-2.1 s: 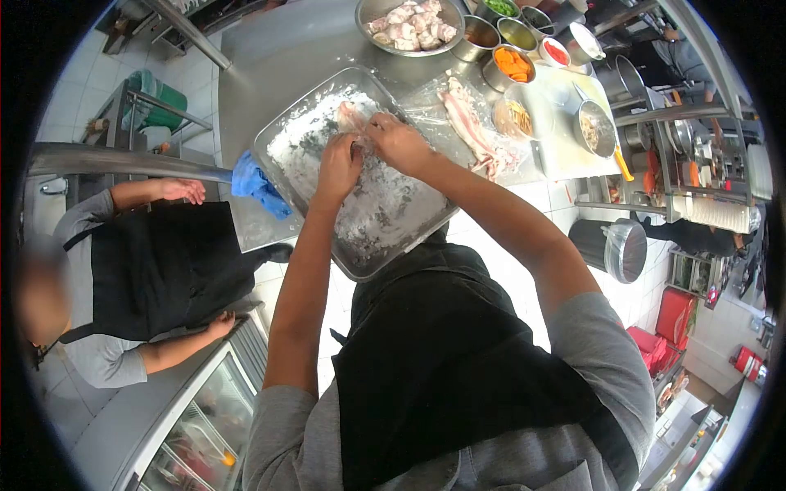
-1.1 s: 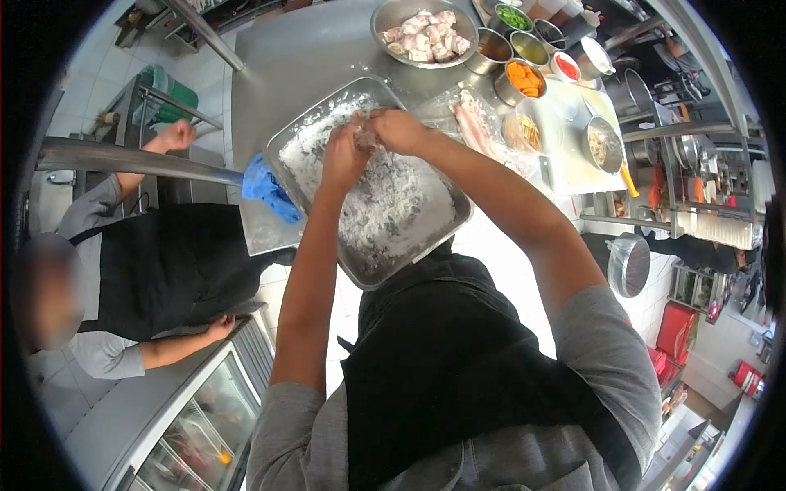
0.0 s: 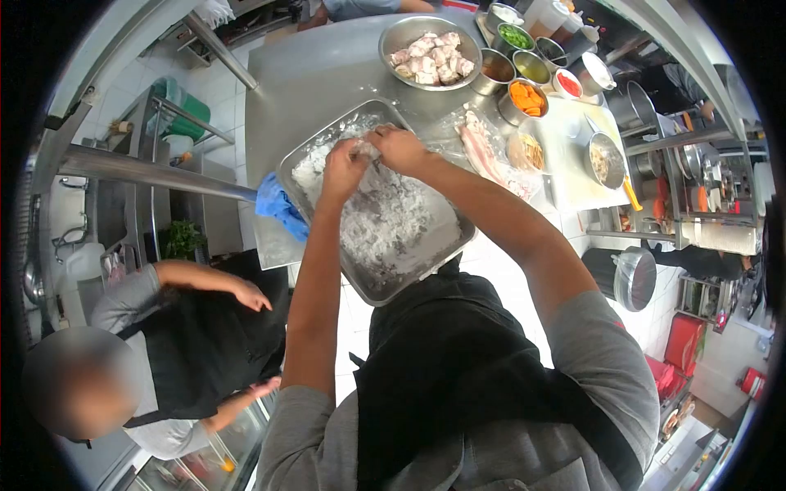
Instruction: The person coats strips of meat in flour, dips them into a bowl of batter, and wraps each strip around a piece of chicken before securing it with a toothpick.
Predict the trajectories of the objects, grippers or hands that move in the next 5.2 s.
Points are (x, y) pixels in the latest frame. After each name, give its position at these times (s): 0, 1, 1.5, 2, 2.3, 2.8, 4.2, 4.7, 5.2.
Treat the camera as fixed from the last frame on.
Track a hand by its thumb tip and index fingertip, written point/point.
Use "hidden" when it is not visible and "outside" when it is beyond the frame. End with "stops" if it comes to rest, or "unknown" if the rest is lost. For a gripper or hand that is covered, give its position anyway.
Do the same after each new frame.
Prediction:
bacon-wrapped chicken roll: (366, 147) (371, 164) (395, 192) (402, 201) (371, 200) (385, 204) (378, 210) (384, 205) (404, 199)
wooden toothpick: hidden hidden hidden hidden hidden hidden (404, 205) (411, 207) (422, 210)
left hand: (364, 151)/(362, 141) (353, 173)/(350, 161) (388, 201)/(385, 194) (397, 204)/(398, 183) (371, 200)/(367, 182) (381, 205)/(378, 194) (373, 209)/(374, 189) (380, 205)/(380, 183) (402, 207)/(398, 183)
right hand: (380, 151)/(371, 137) (385, 157)/(377, 148) (411, 184)/(397, 177) (420, 193)/(409, 201) (449, 187)/(444, 186) (528, 143)/(531, 142) (411, 208)/(407, 197) (419, 215)/(418, 202) (426, 217)/(428, 207)

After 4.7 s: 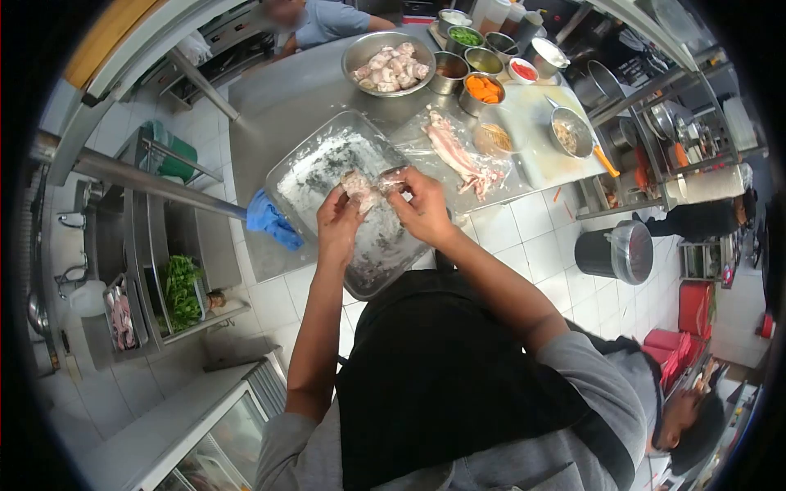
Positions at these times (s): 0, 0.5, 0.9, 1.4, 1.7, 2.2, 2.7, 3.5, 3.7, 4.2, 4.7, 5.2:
bacon-wrapped chicken roll: (360, 190) (376, 182) (386, 177) (355, 69) (401, 61) hidden hidden hidden hidden hidden hidden hidden
raw bacon strip: hidden hidden hidden hidden hidden hidden hidden hidden hidden (471, 160) (465, 152) (447, 121)
left hand: (357, 192)/(354, 174) (377, 192)/(371, 172) (384, 188)/(379, 168) (357, 71)/(348, 63) (407, 65)/(406, 56) (478, 172)/(482, 165) (472, 163)/(471, 159) (477, 168)/(477, 163) (475, 168)/(474, 166) (479, 157)/(476, 160) (459, 126)/(461, 126) (425, 71)/(424, 65)
right hand: (391, 191)/(389, 180) (398, 193)/(398, 183) (403, 189)/(401, 178) (446, 172)/(447, 163) (521, 173)/(521, 166) (511, 189)/(510, 174) (487, 180)/(491, 166) (497, 169)/(494, 159) (498, 171)/(498, 162) (483, 177)/(489, 167) (477, 193)/(477, 179) (469, 196)/(473, 177)

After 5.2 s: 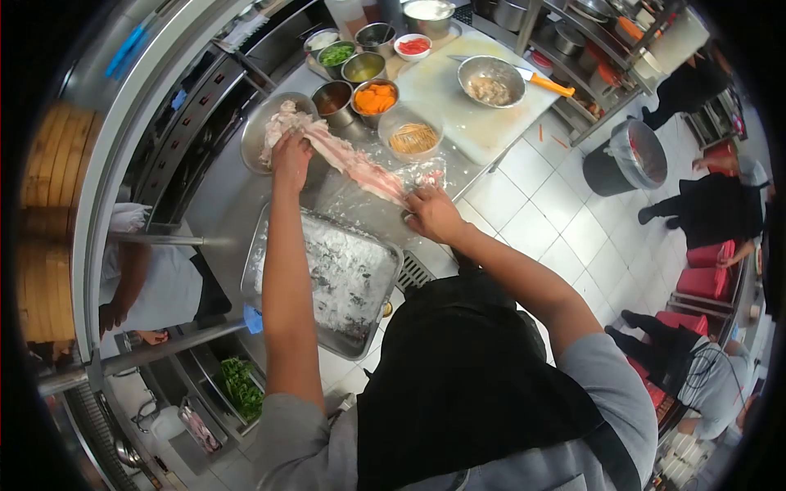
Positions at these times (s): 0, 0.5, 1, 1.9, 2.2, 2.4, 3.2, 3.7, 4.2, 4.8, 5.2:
raw bacon strip: (348, 161) (289, 155) (296, 271) (244, 271) (269, 305) (289, 308) (294, 300) stops
left hand: (299, 130)/(298, 122) (263, 158)/(263, 146) (344, 333)/(338, 326) (267, 304)/(248, 287) (294, 323)/(298, 316) (312, 330)/(309, 321) (339, 343)/(324, 324) (330, 346)/(315, 321) (375, 302)/(360, 269) (362, 187)/(363, 173) (433, 169)/(429, 152)
right hand: (411, 218)/(406, 196) (329, 172)/(328, 189) (272, 266)/(262, 266) (226, 297)/(228, 285) (235, 311)/(234, 306) (251, 313)/(253, 308) (254, 281)/(254, 262) (417, 368)/(409, 367) (517, 363)/(512, 363) (506, 180)/(499, 177) (503, 84)/(498, 79)

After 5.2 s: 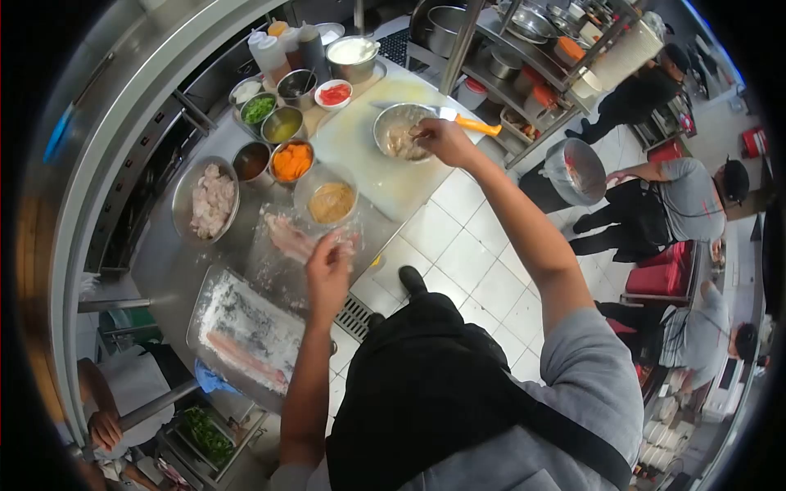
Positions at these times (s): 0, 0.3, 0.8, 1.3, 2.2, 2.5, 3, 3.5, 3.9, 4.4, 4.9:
raw bacon strip: (246, 358) (246, 358) (246, 358) (246, 358) (246, 358) (238, 359) (240, 352) (238, 354) (238, 358) (236, 362) (236, 374)
small marinated chicken piece: hidden hidden hidden (408, 121) (287, 323) (288, 362) (273, 341) (277, 348) (262, 322) (263, 374) (263, 373)
left hand: (344, 244)/(340, 226) (417, 169)/(403, 155) (420, 162)/(407, 156) (417, 164)/(402, 157) (250, 394)/(239, 388) (276, 379)/(269, 377) (274, 371)/(267, 369) (274, 369)/(267, 372) (274, 370)/(267, 373) (273, 377)/(268, 376) (239, 390)/(229, 385)
right hand: (419, 139)/(413, 133) (410, 136)/(404, 129) (414, 145)/(407, 138) (417, 129)/(402, 117) (296, 308)/(282, 305) (295, 356)/(288, 352) (280, 338)/(273, 333) (284, 342)/(273, 342) (267, 321)/(256, 317) (267, 373)/(258, 369) (270, 370)/(260, 365)

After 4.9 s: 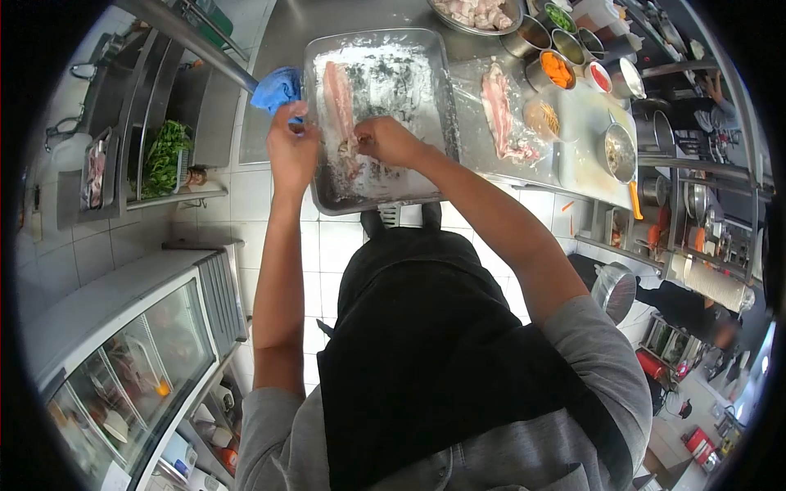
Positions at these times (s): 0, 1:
left hand: (321, 129)/(315, 113) (356, 162)/(359, 157)

